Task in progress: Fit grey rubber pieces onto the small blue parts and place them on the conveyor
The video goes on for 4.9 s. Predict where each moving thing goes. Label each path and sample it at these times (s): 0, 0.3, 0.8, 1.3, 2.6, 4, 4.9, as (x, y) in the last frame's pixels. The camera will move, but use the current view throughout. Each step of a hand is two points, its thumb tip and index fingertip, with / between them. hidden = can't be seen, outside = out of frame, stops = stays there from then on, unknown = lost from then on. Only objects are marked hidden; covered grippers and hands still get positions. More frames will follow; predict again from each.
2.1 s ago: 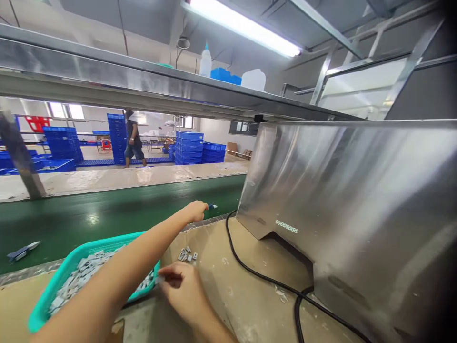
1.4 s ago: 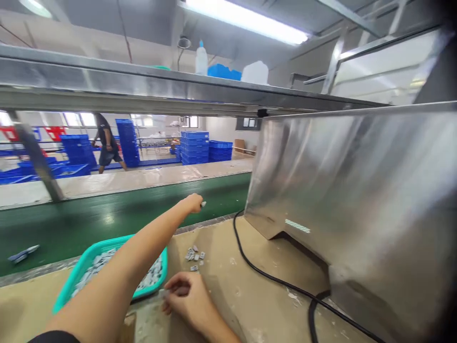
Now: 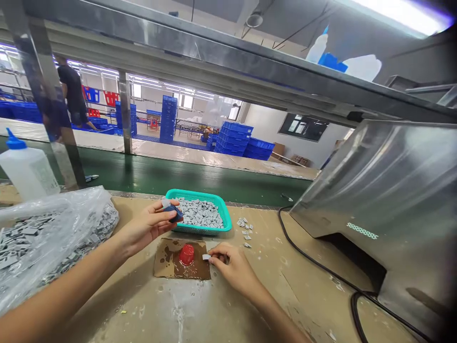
small blue part with grey tip: (172, 212) (177, 214) (180, 215) (184, 225) (178, 237) (161, 210) (146, 176)
grey rubber piece: (206, 256) (206, 256) (204, 253) (211, 245) (177, 234) hidden hidden
left hand: (176, 211)/(177, 203) (180, 214)/(182, 206) (184, 222)/(184, 208) (187, 230)/(186, 222) (191, 240)/(183, 239) (166, 209)/(173, 208) (153, 177)/(151, 178)
right hand: (212, 257)/(207, 257) (212, 254)/(206, 254) (210, 254)/(204, 254) (215, 247)/(210, 249) (225, 238)/(216, 222) (246, 263)/(248, 249) (250, 261)/(250, 246)

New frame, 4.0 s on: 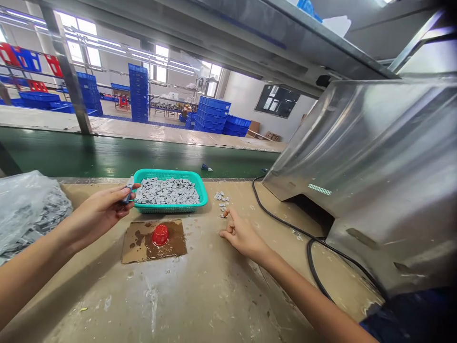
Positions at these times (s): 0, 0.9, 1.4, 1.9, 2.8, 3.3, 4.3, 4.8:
small blue part with grey tip: (129, 191) (110, 156) (89, 170) (89, 170) (89, 170) (89, 170) hidden hidden
small blue part with grey tip: (206, 168) (206, 168) (206, 168) (177, 143) (143, 183) (128, 170) (151, 207) (131, 191)
grey rubber piece: hidden hidden hidden hidden hidden (159, 179) (162, 219) (182, 231)
left hand: (128, 189)/(138, 186) (116, 155)/(113, 157) (179, 160)/(179, 155) (183, 148)/(181, 148) (166, 182)/(175, 185) (157, 168)/(161, 179) (167, 226)/(169, 191) (149, 180)/(155, 175)
right hand: (222, 231)/(223, 219) (226, 229)/(226, 215) (192, 193)/(187, 192) unknown

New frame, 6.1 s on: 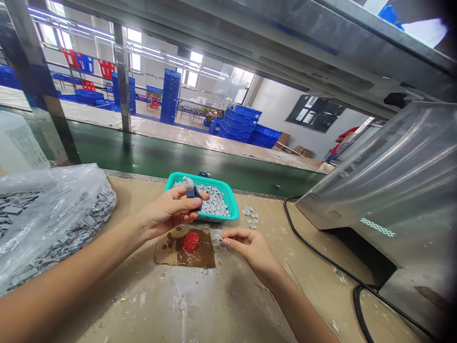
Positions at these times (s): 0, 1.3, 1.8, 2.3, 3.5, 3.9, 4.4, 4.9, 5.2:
small blue part with grey tip: (192, 192) (210, 214) (178, 181) (146, 146) (104, 147) (104, 147) (104, 147) hidden hidden
small blue part with grey tip: (204, 174) (204, 174) (204, 174) (204, 174) (197, 170) (182, 172) (198, 193) (178, 306) outside
grey rubber piece: (218, 237) (213, 215) hidden hidden hidden hidden hidden hidden hidden
grey rubber piece: hidden hidden hidden hidden hidden hidden (218, 198) (210, 285) (218, 326)
left hand: (205, 200)/(204, 194) (214, 222)/(207, 214) (176, 180)/(185, 177) (155, 152)/(152, 150) (198, 181)/(202, 178) (193, 178)/(197, 174) (224, 205)/(218, 205) (221, 288)/(209, 271) (224, 328)/(211, 314)
right hand: (222, 237)/(219, 237) (222, 217)/(217, 216) (242, 216)/(235, 200) (208, 199)/(210, 199) (211, 200)/(213, 199) (222, 192)/(213, 192) (224, 201)/(211, 172) (233, 302)/(217, 311) outside

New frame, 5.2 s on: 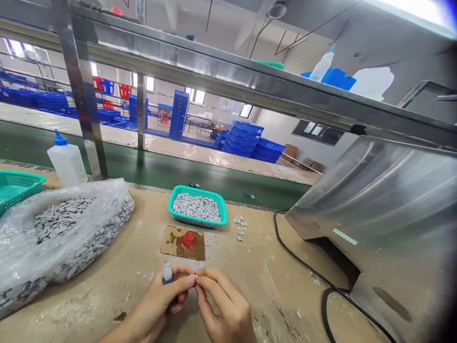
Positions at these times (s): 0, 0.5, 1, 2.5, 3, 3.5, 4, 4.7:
small blue part with grey tip: (169, 279) (166, 224) (176, 222) (193, 207) (174, 183) (173, 168) stops
small blue part with grey tip: (193, 185) (193, 185) (193, 185) (193, 185) (193, 185) (193, 185) (163, 171) (190, 221)
grey rubber piece: (196, 276) (205, 241) (204, 239) (196, 218) hidden hidden hidden hidden
grey rubber piece: hidden hidden hidden hidden hidden hidden (213, 210) (203, 227)
left hand: (198, 275)/(194, 276) (165, 244)/(172, 227) (177, 232)/(178, 228) (197, 221)/(194, 225) (173, 180)/(179, 182) (163, 171)/(161, 169) (173, 178)/(172, 178) (200, 224)/(200, 224)
right hand: (205, 286)/(193, 284) (212, 242)/(208, 246) (211, 240)/(202, 240) (203, 221)/(196, 219) (221, 215)/(215, 209) (205, 205)/(206, 207) (216, 211)/(212, 210) (210, 230)/(204, 230)

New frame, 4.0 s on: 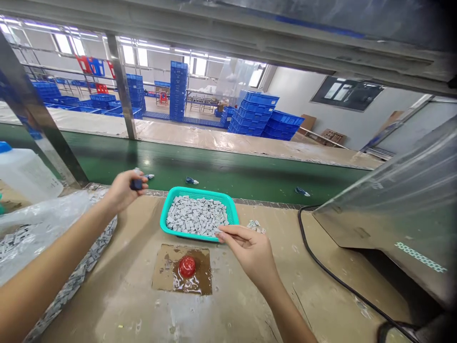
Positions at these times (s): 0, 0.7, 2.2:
small blue part with grey tip: (136, 182) (180, 258) (173, 250)
grey rubber piece: (218, 232) (202, 267) (206, 258)
left hand: (159, 185)/(158, 185) (198, 263)/(198, 259) (185, 253)/(189, 244)
right hand: (222, 234)/(216, 232) (213, 270)/(203, 273) (216, 260)/(208, 264)

